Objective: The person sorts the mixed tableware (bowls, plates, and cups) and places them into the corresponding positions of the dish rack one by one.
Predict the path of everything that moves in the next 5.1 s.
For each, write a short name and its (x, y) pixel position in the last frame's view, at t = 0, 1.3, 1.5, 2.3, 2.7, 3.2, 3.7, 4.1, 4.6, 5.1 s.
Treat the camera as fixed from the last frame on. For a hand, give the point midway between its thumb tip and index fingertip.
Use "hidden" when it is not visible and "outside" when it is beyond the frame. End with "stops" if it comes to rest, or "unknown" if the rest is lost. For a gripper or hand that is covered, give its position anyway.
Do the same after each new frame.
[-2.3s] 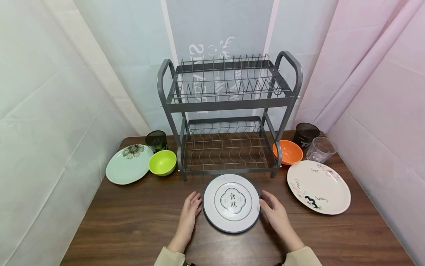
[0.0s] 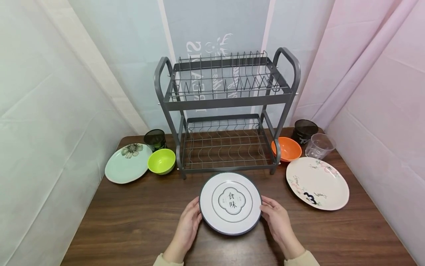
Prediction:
white plate with blue rim: (230, 203) (228, 193) (227, 191) (222, 184) (216, 181) (206, 178) (197, 176) (195, 174) (192, 167) (179, 157)
left hand: (201, 202) (198, 194) (198, 194) (192, 190) (188, 188) (180, 187) (171, 186) (168, 182) (165, 177) (150, 171)
right hand: (265, 203) (266, 194) (264, 192) (260, 186) (254, 183) (245, 180) (236, 178) (235, 174) (238, 168) (267, 150)

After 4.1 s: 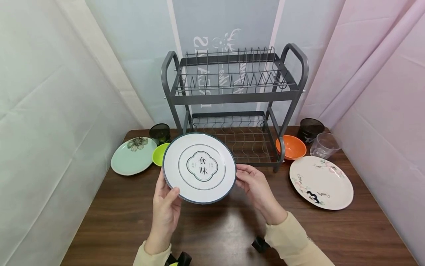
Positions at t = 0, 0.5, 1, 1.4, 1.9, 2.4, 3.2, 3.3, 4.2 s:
white plate with blue rim: (199, 168) (196, 162) (184, 151) (172, 140) (159, 123) (150, 106) (144, 73) (143, 70) (145, 56)
left hand: (172, 176) (170, 170) (156, 164) (144, 156) (129, 141) (121, 126) (124, 95) (126, 93) (137, 78)
right hand: (239, 170) (242, 164) (272, 147) (296, 134) (298, 118) (290, 116) stops

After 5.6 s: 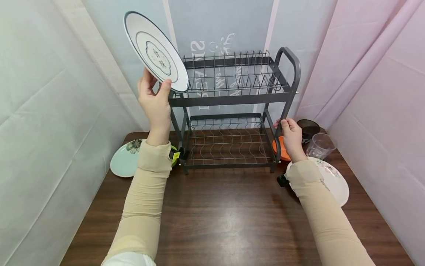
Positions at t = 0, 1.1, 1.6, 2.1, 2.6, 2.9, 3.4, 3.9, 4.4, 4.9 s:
white plate with blue rim: (157, 52) (168, 51) (172, 50) (174, 52) stops
left hand: (161, 68) (171, 65) (175, 68) (176, 68) (179, 68) (180, 68) (180, 67) (180, 67) (180, 66) (175, 64)

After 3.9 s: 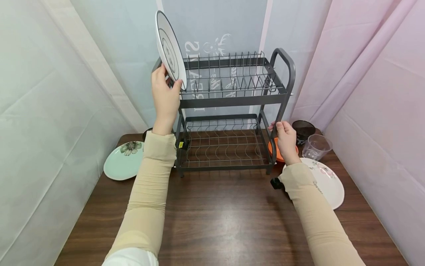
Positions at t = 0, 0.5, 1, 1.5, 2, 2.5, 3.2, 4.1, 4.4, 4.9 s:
left hand: (173, 67) (174, 67) (169, 65) (167, 65) (168, 69) (164, 81) (155, 99) (132, 141) (127, 154) (121, 168)

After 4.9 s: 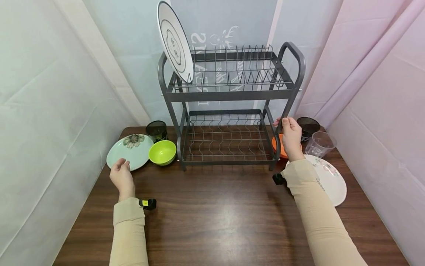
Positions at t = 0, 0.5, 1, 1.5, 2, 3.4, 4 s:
left hand: (125, 160) (122, 168) (127, 174) (132, 171) (132, 170) (128, 170) (125, 174)

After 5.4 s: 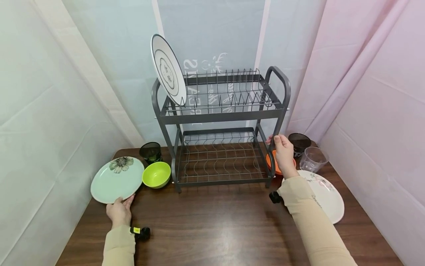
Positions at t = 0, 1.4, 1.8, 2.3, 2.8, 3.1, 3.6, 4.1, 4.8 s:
mint green plate with flower print: (118, 180) (123, 177) (132, 174) (141, 170) (143, 163) (145, 159) (155, 144) (159, 120) (159, 94)
left hand: (116, 198) (117, 199) (125, 195) (131, 192) (133, 189) (135, 186) (146, 174) (154, 150) (164, 128)

